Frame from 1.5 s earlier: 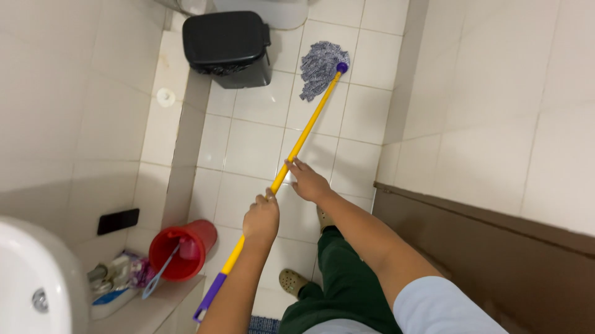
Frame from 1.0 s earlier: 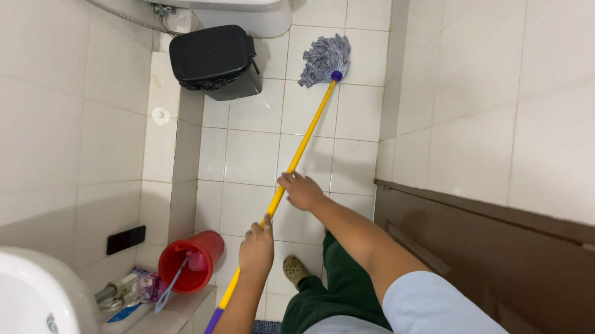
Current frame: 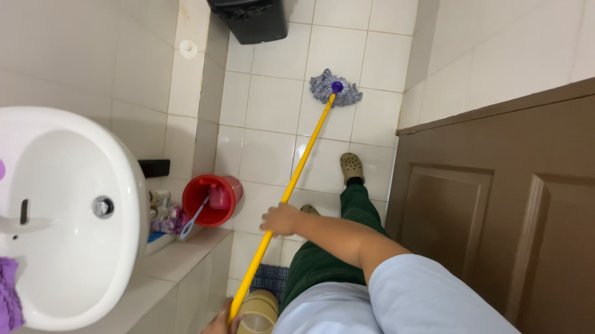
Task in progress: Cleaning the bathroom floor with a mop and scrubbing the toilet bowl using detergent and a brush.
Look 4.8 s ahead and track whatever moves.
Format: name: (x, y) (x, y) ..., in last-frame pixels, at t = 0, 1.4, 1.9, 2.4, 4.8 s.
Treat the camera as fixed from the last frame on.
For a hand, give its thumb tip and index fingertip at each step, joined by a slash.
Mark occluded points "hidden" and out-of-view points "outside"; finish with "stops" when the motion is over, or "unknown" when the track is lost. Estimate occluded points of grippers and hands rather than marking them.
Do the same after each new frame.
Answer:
yellow-handled string mop: (299, 169) (366, 8) (319, 115) (310, 170) (312, 179)
left hand: (241, 316)/(231, 294) (336, 98)/(327, 82) (279, 240)/(272, 210) unknown
right hand: (275, 237)/(269, 232) (342, 84)/(338, 62) (294, 192)/(291, 176) (278, 251)/(274, 242) (301, 258)/(295, 251)

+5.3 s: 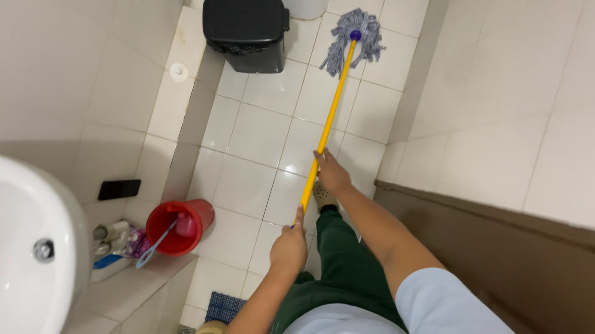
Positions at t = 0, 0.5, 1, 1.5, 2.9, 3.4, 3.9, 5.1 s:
yellow-handled string mop: (330, 121) (321, 101) (265, 210) (228, 266) (83, 92) outside outside outside
left hand: (302, 232)/(297, 206) (282, 222)/(279, 194) outside/(231, 330) outside outside outside outside outside
right hand: (319, 178)/(314, 153) (308, 166)/(303, 143) (259, 281)/(253, 256) outside (149, 97)/(141, 88) outside/(4, 52) outside (247, 25)/(254, 12)

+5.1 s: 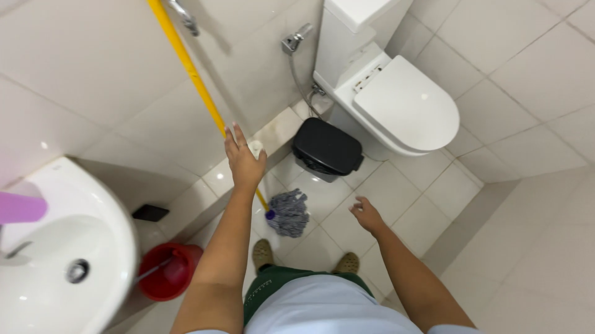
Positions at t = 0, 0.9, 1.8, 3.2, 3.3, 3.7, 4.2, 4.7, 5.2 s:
yellow-handled string mop: (219, 123) (244, 121) stops
white toilet lid: (407, 105) (407, 105) (401, 125) (393, 123) (395, 121) (407, 104) (392, 60) (374, 54) (382, 46)
left hand: (263, 151)/(232, 123) (382, 173)/(369, 143) (409, 164)/(378, 158) (431, 158)/(401, 173) (431, 155)/(402, 171) (442, 137)/(411, 144) (402, 80)/(385, 61) (376, 77)/(363, 50) (393, 134)/(360, 125)
right hand: (349, 206)/(357, 196) (431, 192)/(432, 187) (456, 138)/(455, 133) (442, 139)/(445, 144) (442, 137)/(445, 142) (454, 117)/(457, 119) (420, 41)/(419, 38) (398, 33)/(401, 16) (420, 29)/outside

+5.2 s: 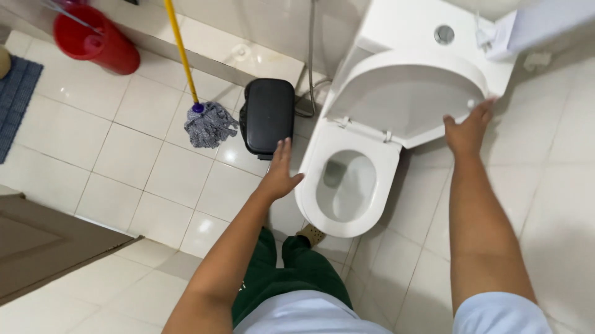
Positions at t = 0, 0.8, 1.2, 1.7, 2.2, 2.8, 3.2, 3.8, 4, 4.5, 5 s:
white toilet lid: (409, 96) outside stops
left hand: (304, 175)/(288, 136) (44, 196)/outside outside outside outside outside outside outside outside outside outside
right hand: (445, 117)/(494, 97) (221, 183)/(224, 166) (91, 182)/(87, 165) outside outside outside outside outside outside outside outside

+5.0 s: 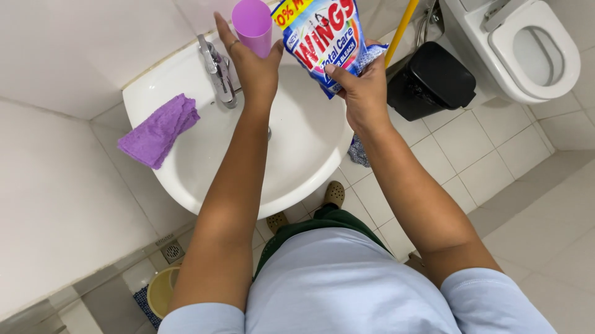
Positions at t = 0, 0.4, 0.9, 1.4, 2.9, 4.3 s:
Wings detergent pouch: (324, 39) (322, 39) (304, 81) (304, 87) (302, 86) (276, 6)
pink plastic cup: (253, 26) (283, 65) (284, 107) (283, 113) (275, 115) (266, 107)
left hand: (280, 40)/(218, 16) (297, 78)/(263, 41) (295, 117)/(271, 88) (294, 125)/(270, 95) (290, 125)/(257, 92) (277, 122)/(248, 91)
right hand: (330, 66)/(355, 43) (337, 63)/(363, 32) (326, 95)/(332, 63) (324, 97)/(329, 69) (317, 104)/(324, 77) (290, 24)/(304, 24)

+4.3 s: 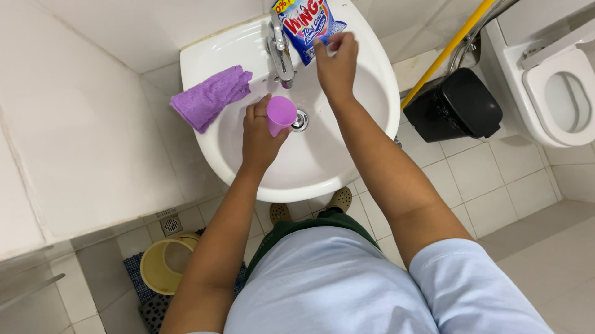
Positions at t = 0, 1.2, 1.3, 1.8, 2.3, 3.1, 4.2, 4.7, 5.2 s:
Wings detergent pouch: (308, 22) (348, 85) (348, 84) (334, 94) (334, 63) (308, 23) (307, 34) stops
pink plastic cup: (281, 114) (301, 118) (304, 116) (306, 119) (284, 114) (280, 121) (280, 111) (275, 114) (274, 112)
chrome faucet lever: (277, 31) (277, 31) (277, 31) (277, 31) (277, 31) (277, 31) (270, 38) (266, 40) (263, 38)
left hand: (289, 130)/(267, 96) (312, 128)/(288, 97) (315, 128)/(292, 95) (315, 129)/(295, 95) (296, 126)/(273, 94) (289, 133)/(266, 102) (291, 125)/(267, 94) (286, 127)/(263, 99) (284, 126)/(264, 97)
right hand: (318, 41)/(332, 44) (381, 81)/(388, 80) (377, 83)/(385, 80) (365, 87)/(370, 83) (357, 73)/(361, 71) (305, 33)/(323, 17) (278, 51)/(272, 19) (279, 47)/(286, 37) (276, 46)/(286, 39)

